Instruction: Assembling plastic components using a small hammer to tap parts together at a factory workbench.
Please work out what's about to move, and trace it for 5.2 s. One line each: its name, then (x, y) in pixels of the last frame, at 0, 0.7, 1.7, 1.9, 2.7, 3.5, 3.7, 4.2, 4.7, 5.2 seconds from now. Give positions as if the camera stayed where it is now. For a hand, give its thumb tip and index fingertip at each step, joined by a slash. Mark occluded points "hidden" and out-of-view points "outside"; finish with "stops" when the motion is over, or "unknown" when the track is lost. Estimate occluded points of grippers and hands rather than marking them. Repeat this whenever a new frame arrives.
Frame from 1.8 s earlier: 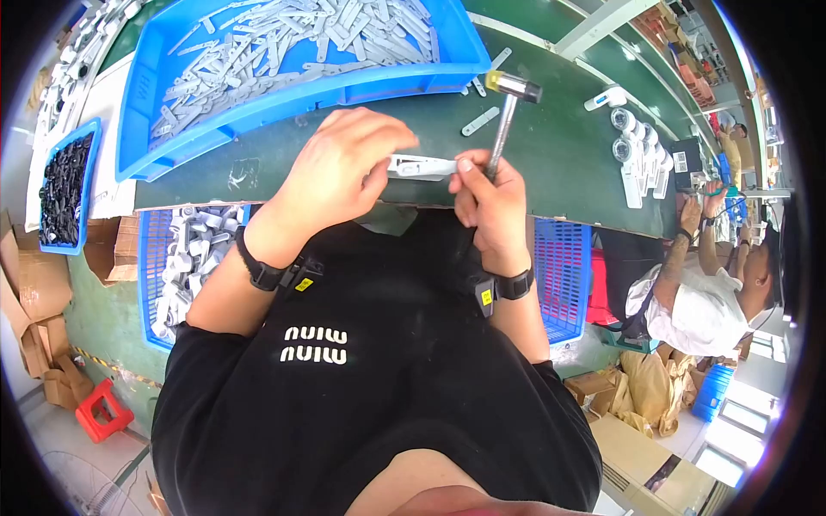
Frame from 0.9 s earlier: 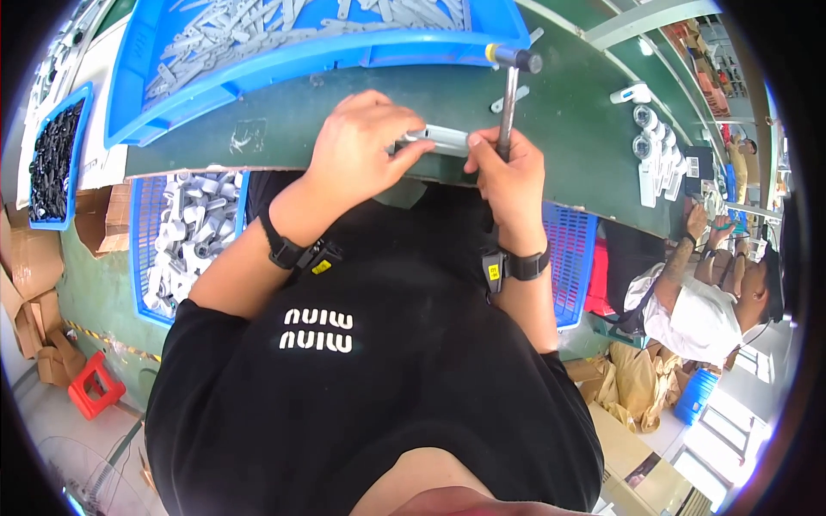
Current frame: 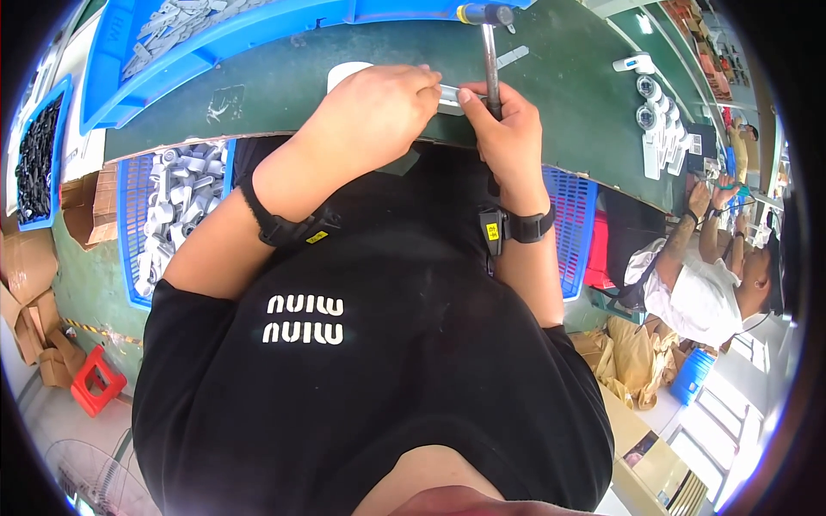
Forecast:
small hammer with yellow and black head: (490, 62) (494, 64) (488, 69) (490, 69) (515, 71) (499, 130) (510, 120) (534, 129) (537, 96) (505, 112)
white handheld fan body: (387, 88) (388, 88) (386, 88) (387, 88) (395, 92) (396, 92) (397, 91) (432, 79) stops
grey plastic cover strip: (447, 93) (446, 95) (447, 93) (451, 95) (461, 100) (456, 99) (461, 101) (426, 101) (403, 84) (402, 86)
left hand: (425, 110)/(427, 92) (430, 108)/(426, 95) (435, 112)/(430, 95) (441, 110)/(440, 93) (432, 104)/(432, 101) (435, 104)/(431, 100) (439, 107)/(436, 98) (398, 113)/(435, 106) (391, 100)/(395, 76) (406, 98)/(392, 60)
right hand: (461, 92)/(461, 96) (460, 93)/(460, 97) (457, 96)/(459, 99) (458, 94)/(460, 97) (499, 108)/(502, 84) (513, 180)/(517, 131) (524, 174)/(539, 130) (527, 177)/(539, 133) (518, 154)/(530, 100) (495, 167)/(500, 113)

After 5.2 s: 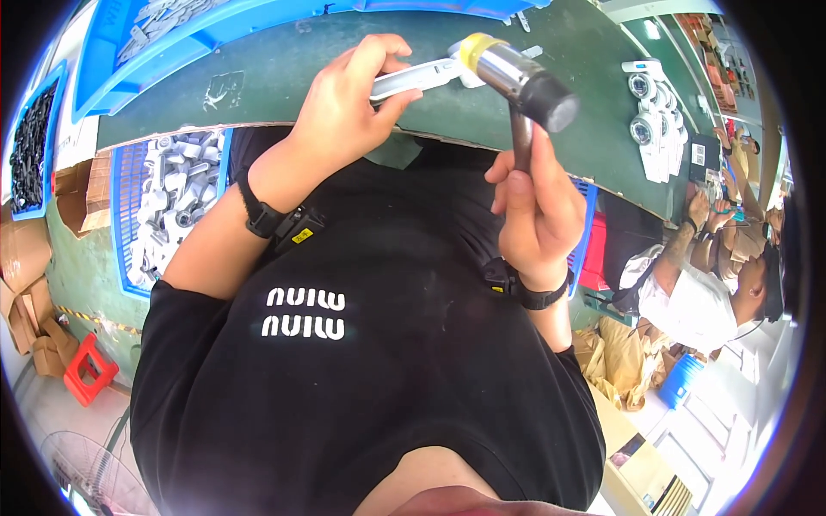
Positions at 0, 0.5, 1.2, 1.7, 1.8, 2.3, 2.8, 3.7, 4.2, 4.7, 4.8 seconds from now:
small hammer with yellow and black head: (520, 114) (457, 95) (427, 102) (419, 99) (394, 110) (489, 104) (587, 98) (580, 101) (501, 106) (579, 238) (631, 337)
white handheld fan body: (439, 72) (449, 70) (449, 70) (445, 72) (444, 74) (442, 74) (449, 74) (449, 77) (442, 79) (346, 73) (364, 67)
left hand: (415, 91)/(403, 51) (415, 90)/(397, 46) (413, 96)/(389, 37) (389, 98)/(375, 49) (388, 101)/(373, 49) (390, 99)/(404, 72) (394, 98)/(402, 77) (396, 99)/(405, 78) (392, 101)/(384, 79) (441, 87)/(455, 61) (454, 91)/(467, 70)
right hand: (505, 169)/(516, 115) (481, 153)/(475, 101) (459, 155)/(445, 100) (451, 152)/(434, 102) (449, 158)/(429, 109) (505, 158)/(505, 110) (523, 149)/(544, 100) (521, 161)/(541, 114) (506, 157)/(520, 112) (688, 257)/(663, 266) (682, 424)/(681, 430)

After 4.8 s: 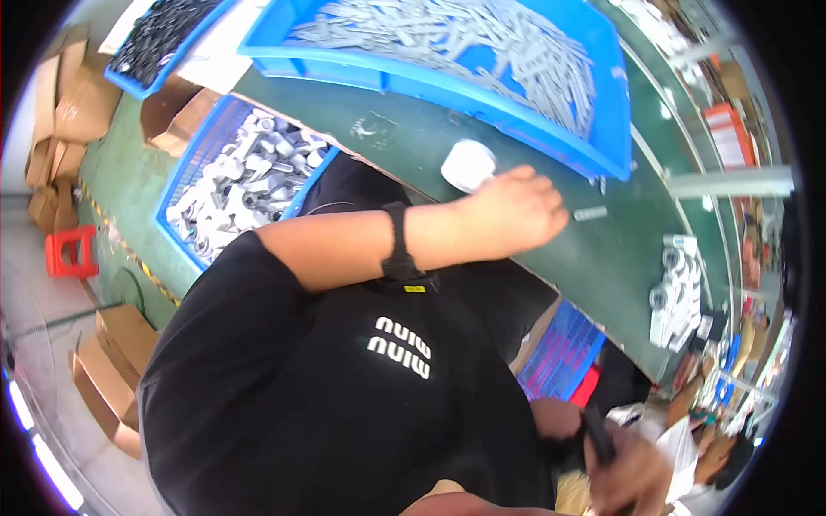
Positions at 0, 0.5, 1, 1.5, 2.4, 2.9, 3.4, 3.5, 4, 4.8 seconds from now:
small hammer with yellow and black head: (600, 441) (598, 476) (589, 485) (640, 237) (593, 193) (588, 192) (559, 189) (559, 188) (560, 184) (602, 268)
white handheld fan body: (478, 174) (496, 191) (496, 191) (496, 191) (497, 194) (497, 196) (513, 203) (516, 206) (481, 174) (487, 180)
grey plastic cover strip: hidden hidden hidden (544, 263) (522, 203) (523, 206) (526, 205) (527, 206) (532, 210) (537, 214)
left hand: (536, 227)/(552, 214) (449, 21)/(445, 20) (436, 29)/(427, 21) (541, 243)/(557, 237) (507, 207)/(523, 173) (507, 204)/(504, 188) (511, 204)/(510, 191) (511, 199)/(512, 188) (514, 211)/(516, 203) (518, 211)/(516, 205)
right hand: (626, 514)/(625, 515) outside outside (577, 237)/(566, 205) (547, 212)/(549, 221) (545, 211)/(548, 222) (537, 212)/(541, 215) (539, 211)/(541, 215) (537, 208)/(539, 216) (565, 298)/(592, 269)

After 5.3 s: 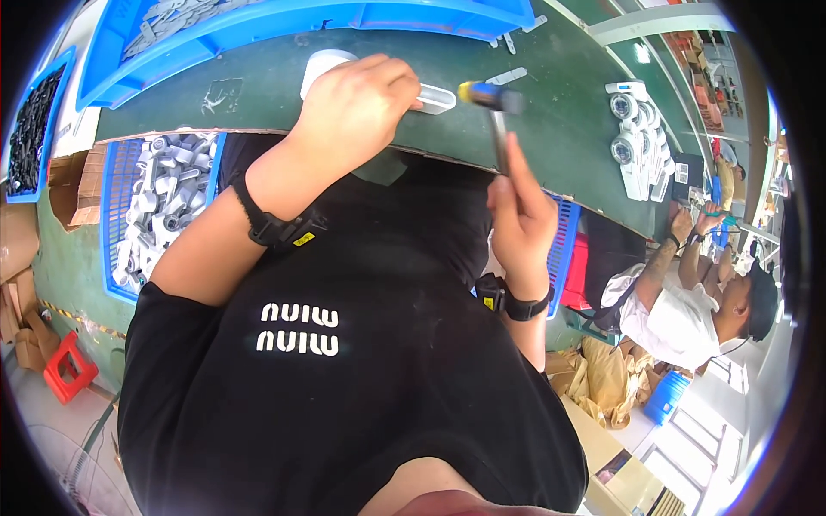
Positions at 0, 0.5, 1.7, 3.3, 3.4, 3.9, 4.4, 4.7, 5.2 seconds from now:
small hammer with yellow and black head: (498, 126) (520, 136) (552, 95) (443, 95) (444, 95) (530, 117) (470, 101) (479, 92) (521, 97)
white handheld fan body: (368, 84) (416, 74) (433, 82) (423, 85) (421, 86) (431, 84) stops
grey plastic cover strip: (435, 95) (410, 103) (408, 78) (385, 83) (385, 84) (394, 83) (401, 80) (393, 82) (394, 82)
left hand: (409, 101)/(406, 91) (391, 117)/(412, 114) (383, 97)/(395, 80) (385, 94)/(385, 59) (384, 95)/(384, 59) (389, 96)/(393, 58) (386, 95)/(396, 75) (387, 93)/(395, 62) (390, 97)/(393, 54)
right hand: (497, 183)/(508, 138) (501, 180)/(522, 136) (506, 146)/(523, 100) (474, 149)/(474, 105) (474, 152)/(471, 109) (484, 156)/(491, 109) (491, 155)/(495, 113) (497, 152)/(506, 107) (498, 156)/(510, 112)

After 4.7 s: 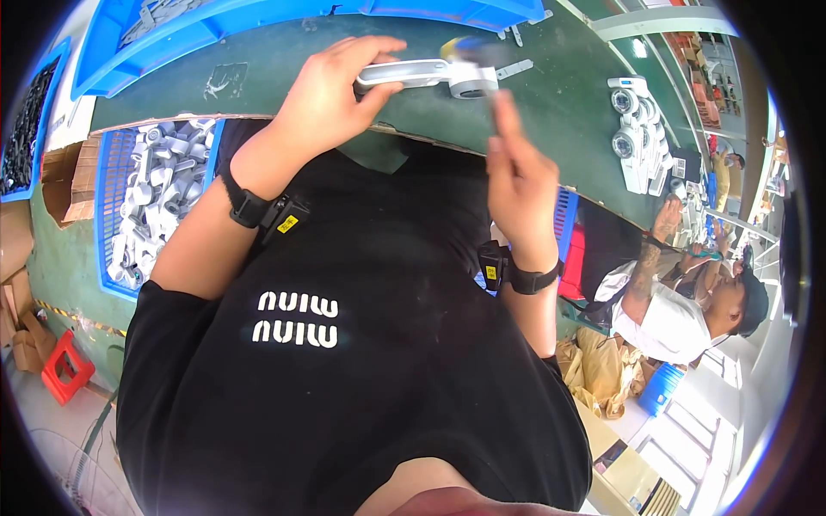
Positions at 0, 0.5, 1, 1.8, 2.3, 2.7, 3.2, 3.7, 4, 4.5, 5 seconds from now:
small hammer with yellow and black head: (488, 83) (529, 88) (462, 96) (572, 117) (460, 103) (588, 134) (527, 121) (495, 109) (449, 100) (529, 115) (526, 110)
grey plastic cover strip: (400, 70) (401, 70) (395, 72) (402, 70) (395, 71) (408, 65) (420, 74) (412, 76) (403, 77) (415, 76) (412, 78)
left hand: (394, 81)/(403, 50) (397, 85)/(402, 41) (393, 83)/(399, 42) (394, 85)/(400, 48) (396, 82)/(404, 53) (389, 76)/(396, 59) (390, 87)/(412, 71) (399, 88)/(396, 71) stops
right hand: (505, 142)/(515, 98) (504, 146)/(517, 103) (492, 151)/(498, 103) (500, 158)/(514, 116) (483, 156)/(489, 113) (554, 162)/(567, 135) (521, 180)/(541, 135) (486, 165)/(486, 121) (485, 165)/(490, 112) stops

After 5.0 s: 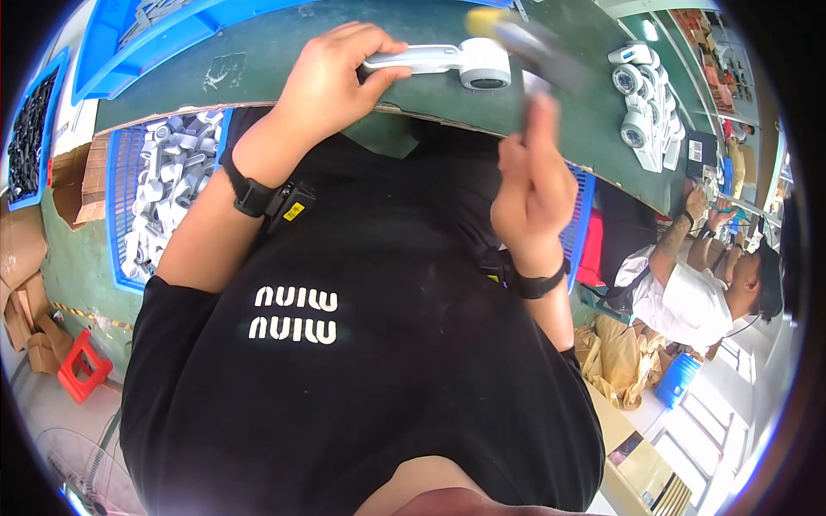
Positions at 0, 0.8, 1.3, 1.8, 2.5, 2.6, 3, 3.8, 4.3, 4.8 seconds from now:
small hammer with yellow and black head: (533, 80) (650, 147) (592, 88) (453, 54) (524, 73) (517, 69) (530, 74) (551, 74) (571, 47) (525, 47)
white handheld fan body: (448, 61) (212, 140) hidden hidden hidden hidden hidden hidden hidden hidden
white handheld fan body: (640, 143) (647, 144) (583, 104) (397, 53) (410, 60) (405, 60) (404, 54) (421, 49) (421, 49) (404, 63)
grey plastic cover strip: hidden hidden hidden hidden hidden hidden hidden outside (478, 58) (443, 72)
left hand: (401, 70)/(395, 50) (154, 131)/(175, 124) (145, 225)/(149, 221) (171, 148)/(188, 142) outside outside outside outside (414, 56)/(445, 57) (420, 77)/(431, 35)
right hand: (499, 140)/(497, 86) (626, 156)/(650, 153) (571, 115)/(590, 91) (460, 86)/(466, 36) (479, 102)/(485, 78) (475, 102)/(482, 78) (487, 98)/(490, 77) (505, 91)/(501, 78) (520, 61)/(497, 50) (487, 78)/(484, 74)

